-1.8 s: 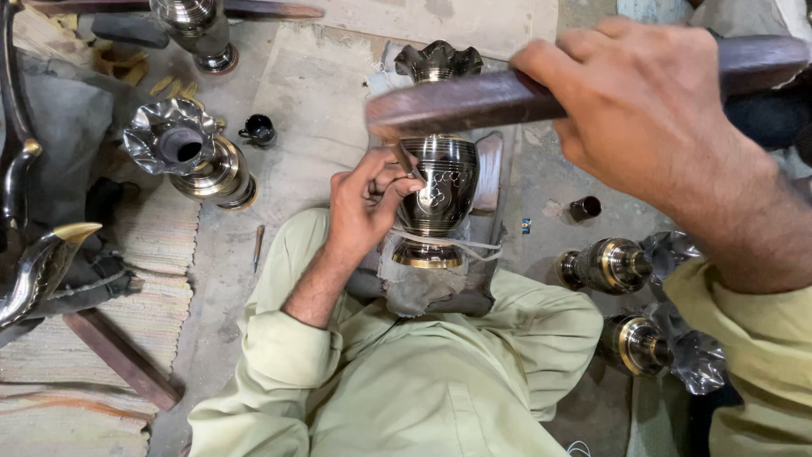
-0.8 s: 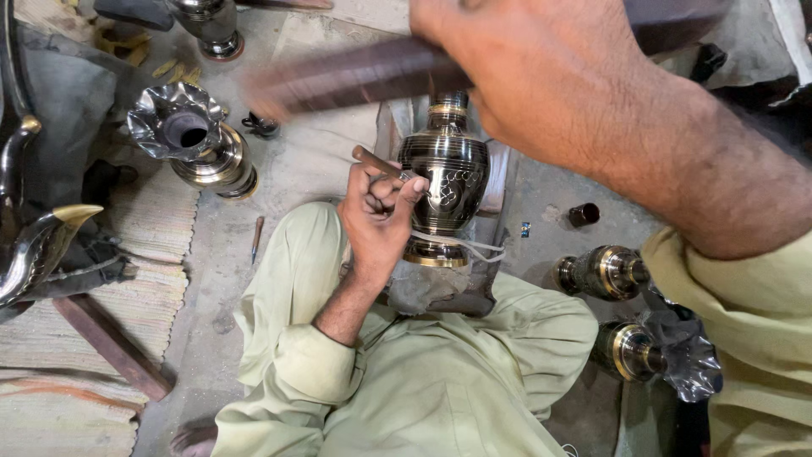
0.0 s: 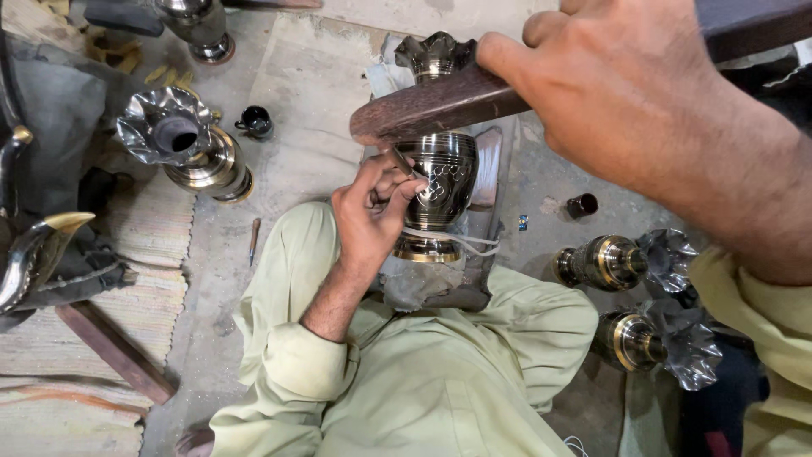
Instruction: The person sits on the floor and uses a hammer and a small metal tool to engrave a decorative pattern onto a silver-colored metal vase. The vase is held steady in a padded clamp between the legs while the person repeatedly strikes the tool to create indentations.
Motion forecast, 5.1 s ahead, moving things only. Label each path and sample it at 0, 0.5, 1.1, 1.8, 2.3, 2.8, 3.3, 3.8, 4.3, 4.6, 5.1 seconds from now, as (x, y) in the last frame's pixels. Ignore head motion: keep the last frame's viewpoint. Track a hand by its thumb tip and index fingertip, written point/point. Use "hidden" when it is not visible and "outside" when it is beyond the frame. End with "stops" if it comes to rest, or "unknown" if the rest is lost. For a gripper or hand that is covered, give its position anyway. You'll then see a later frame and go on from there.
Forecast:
dark wooden mallet stick: (584, 70) (610, 88) (624, 151) (632, 198) (563, 97) (513, 67) (483, 128) (544, 228) (532, 260) (527, 264) (582, 271)
small engraving chisel: (405, 166) (422, 162) (446, 179) (459, 191) (396, 167) (381, 184) (371, 202) (506, 252) (440, 159) (495, 174) (503, 206)
left hand: (416, 181)/(400, 162) (425, 182)/(421, 150) (428, 193)/(447, 165) (411, 205)/(455, 184) (411, 178)/(402, 161) (404, 188)/(384, 180) (391, 206)/(374, 200) (469, 271)/(498, 242) (450, 201)/(452, 172) (477, 199)/(492, 172) (468, 199)/(507, 191)
right hand: (562, 70)/(520, 58) (590, 114)/(575, 56) (610, 174)/(605, 123) (616, 213)/(616, 170) (556, 114)/(547, 72) (436, 99)/(418, 75) (489, 153)/(456, 106) (519, 260)/(525, 233) (509, 276)/(513, 259) (507, 281)/(509, 259) (559, 259)/(585, 252)

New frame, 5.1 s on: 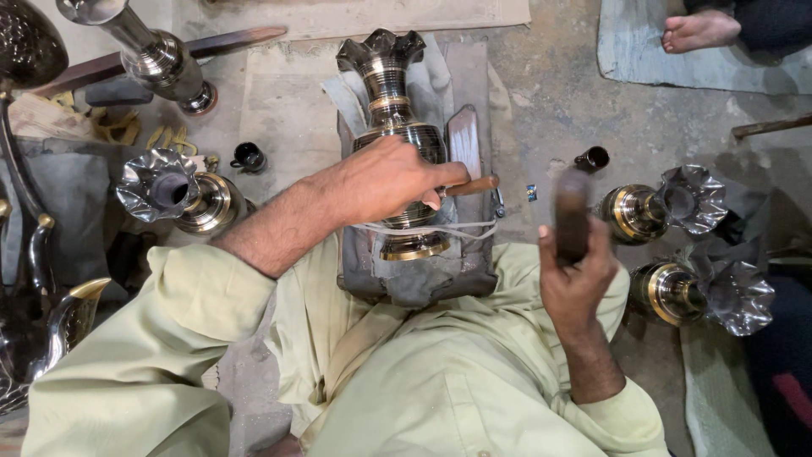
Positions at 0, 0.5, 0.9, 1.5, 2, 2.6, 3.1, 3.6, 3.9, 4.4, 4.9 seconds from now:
dark wooden mallet stick: (572, 235) (570, 232) (575, 214) (554, 163) (594, 142) (588, 157) (585, 185) (565, 211) (596, 211) (602, 183) (579, 175)
small engraving chisel: (462, 189) (463, 193) (452, 195) (391, 164) (421, 164) (443, 162) (455, 186) (468, 172) (476, 179) (459, 174) (399, 149)
left hand: (425, 191)/(461, 174) (430, 196)/(463, 182) (411, 199)/(437, 186) (410, 179)/(388, 177) (426, 182)/(416, 161) (441, 185)/(436, 155) (430, 196)/(452, 174) (460, 193)/(466, 164) (454, 194)/(472, 170) (432, 191)/(451, 167) (418, 172)/(401, 153)
right hand: (545, 228)/(572, 214) (554, 235)/(577, 208) (573, 228)/(582, 194) (542, 173)/(549, 140) (576, 157)/(562, 108) (596, 178)/(592, 134) (593, 203)/(590, 161) (551, 230)/(567, 207) (564, 209)/(593, 200) (574, 187)/(601, 162) (574, 193)/(568, 155)

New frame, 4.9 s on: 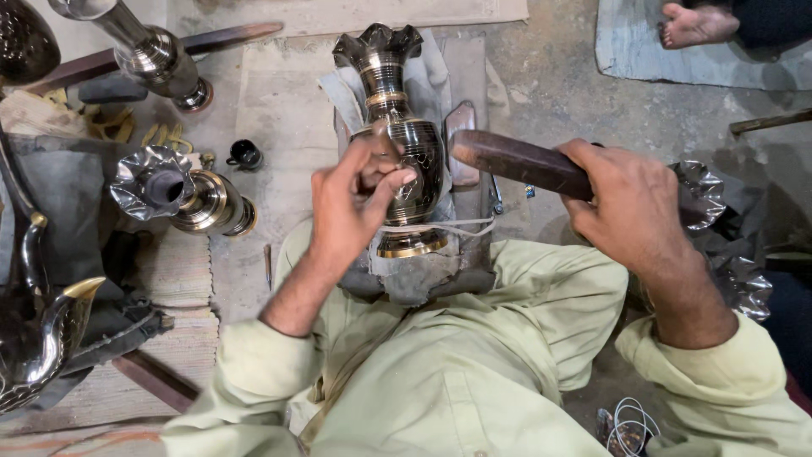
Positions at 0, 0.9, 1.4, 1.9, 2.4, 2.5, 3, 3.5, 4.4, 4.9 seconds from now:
dark wooden mallet stick: (574, 175) (578, 132) (580, 160) (561, 199) (586, 192) (583, 195) (586, 155) (586, 145) (576, 114) (584, 141)
small engraving chisel: (391, 150) (427, 157) (449, 170) (454, 157) (466, 169) (468, 161) (454, 150) (441, 150) (416, 156) (449, 153)
left hand: (411, 173)/(393, 154) (425, 179)/(420, 150) (436, 192)/(443, 163) (444, 183)/(452, 153) (446, 186)/(460, 161) (445, 183)/(453, 156) (440, 177)/(447, 145) (429, 177)/(428, 154) (421, 173)/(410, 159) (443, 177)/(439, 152)
right hand: (569, 192)/(562, 155) (576, 152)/(571, 111) (581, 182)/(581, 143) (554, 218)/(567, 187) (565, 199)/(589, 182) (567, 201)/(587, 176) (582, 178)/(583, 138) (577, 162)/(578, 124) (561, 131)/(544, 86) (579, 156)/(582, 119)

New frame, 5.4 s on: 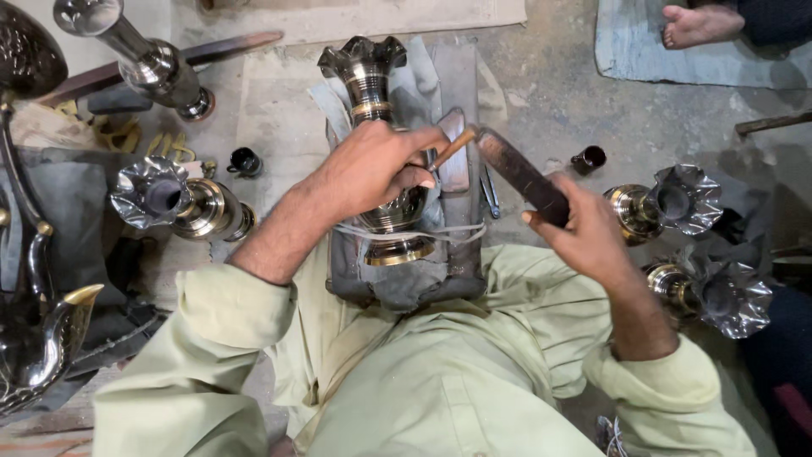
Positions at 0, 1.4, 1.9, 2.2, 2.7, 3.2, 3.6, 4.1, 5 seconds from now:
dark wooden mallet stick: (543, 197) (587, 89) (544, 95) (568, 61) (562, 91) (543, 88) (557, 136) (575, 168) (570, 84)
small engraving chisel: (448, 152) (409, 139) (388, 152) (379, 158) (388, 155) (403, 146) (353, 111) (451, 146) (415, 131)
left hand: (434, 180)/(441, 143) (412, 169)/(399, 138) (402, 175)/(379, 154) (397, 174)/(374, 165) (403, 170)/(384, 160) (410, 166)/(393, 145) (389, 146)/(371, 121) (431, 172)/(443, 142) (415, 161)/(405, 129)
right hand: (526, 219)/(542, 195) (547, 109)/(577, 93) (530, 115)/(509, 72) (522, 80)/(541, 29) (543, 106)/(514, 68) (544, 113)/(535, 66) (544, 167)/(560, 137) (551, 173)/(570, 152) (549, 117)/(574, 80)

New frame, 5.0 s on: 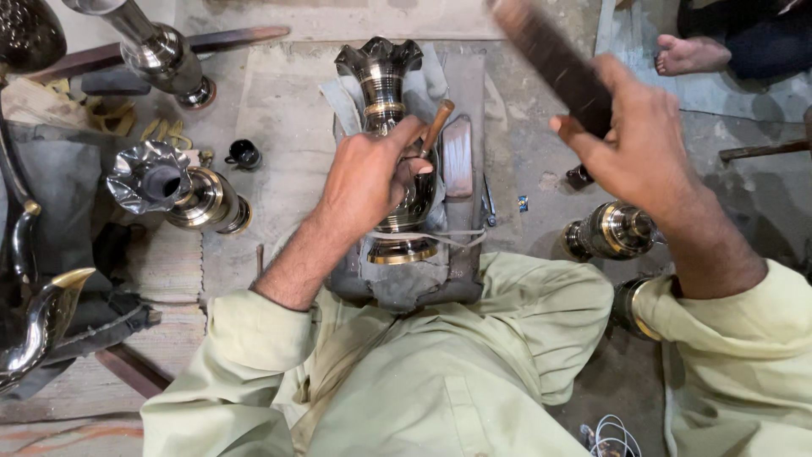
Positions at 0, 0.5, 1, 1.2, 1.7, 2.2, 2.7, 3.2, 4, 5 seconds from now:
dark wooden mallet stick: (586, 99) (562, 87) (533, 85) (564, 86) (561, 81) (562, 146) (580, 126) (538, 69) (499, 88) (592, 93)
small engraving chisel: (433, 131) (395, 148) (377, 159) (384, 167) (412, 140) (431, 131) (437, 133) (390, 134) (371, 167) (341, 151)
left hand: (429, 161)/(423, 128) (413, 169)/(388, 163) (398, 167)/(371, 176) (403, 171)/(379, 169) (417, 163)/(404, 141) (424, 166)/(419, 132) (429, 162)/(422, 132) (405, 158)/(381, 138) (396, 172)/(371, 172) (371, 158)/(350, 145)
right hand: (563, 129)/(590, 95) (548, 114)/(520, 65) (530, 96)/(508, 58) (530, 102)/(500, 79) (562, 115)/(554, 57) (547, 170)/(560, 139) (575, 141)/(574, 101) (533, 102)/(529, 46) (496, 122)/(462, 78) (565, 122)/(536, 94)

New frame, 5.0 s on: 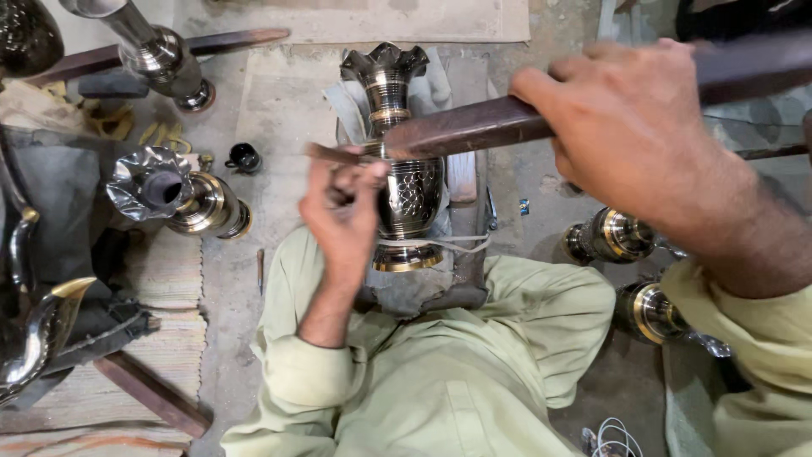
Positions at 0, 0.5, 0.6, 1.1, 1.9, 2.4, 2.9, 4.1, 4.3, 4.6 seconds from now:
dark wooden mallet stick: (603, 102) (458, 259) (456, 266) (485, 240) (554, 87) (576, 98) (572, 93) (604, 112) (573, 97) (568, 69)
small engraving chisel: (348, 156) (323, 122) (321, 126) (348, 121) (404, 135) (398, 124) (404, 127) (408, 129) (405, 135) (389, 131)
left hand: (377, 164)/(356, 150) (343, 120)/(325, 109) (344, 123)/(327, 113) (378, 143)/(361, 111) (407, 162)/(398, 127) (404, 155)/(392, 123) (410, 166)/(401, 128) (406, 161)/(406, 127) (406, 166)/(399, 131) (401, 162)/(386, 132)
right hand: (574, 130)/(546, 102) (439, 272)/(460, 249) (445, 269)/(457, 250) (452, 263)/(467, 242) (560, 116)/(546, 69) (566, 124)/(551, 75) (557, 111)/(571, 71) (581, 129)/(601, 102) (570, 113)/(579, 77) (561, 99)/(532, 48)

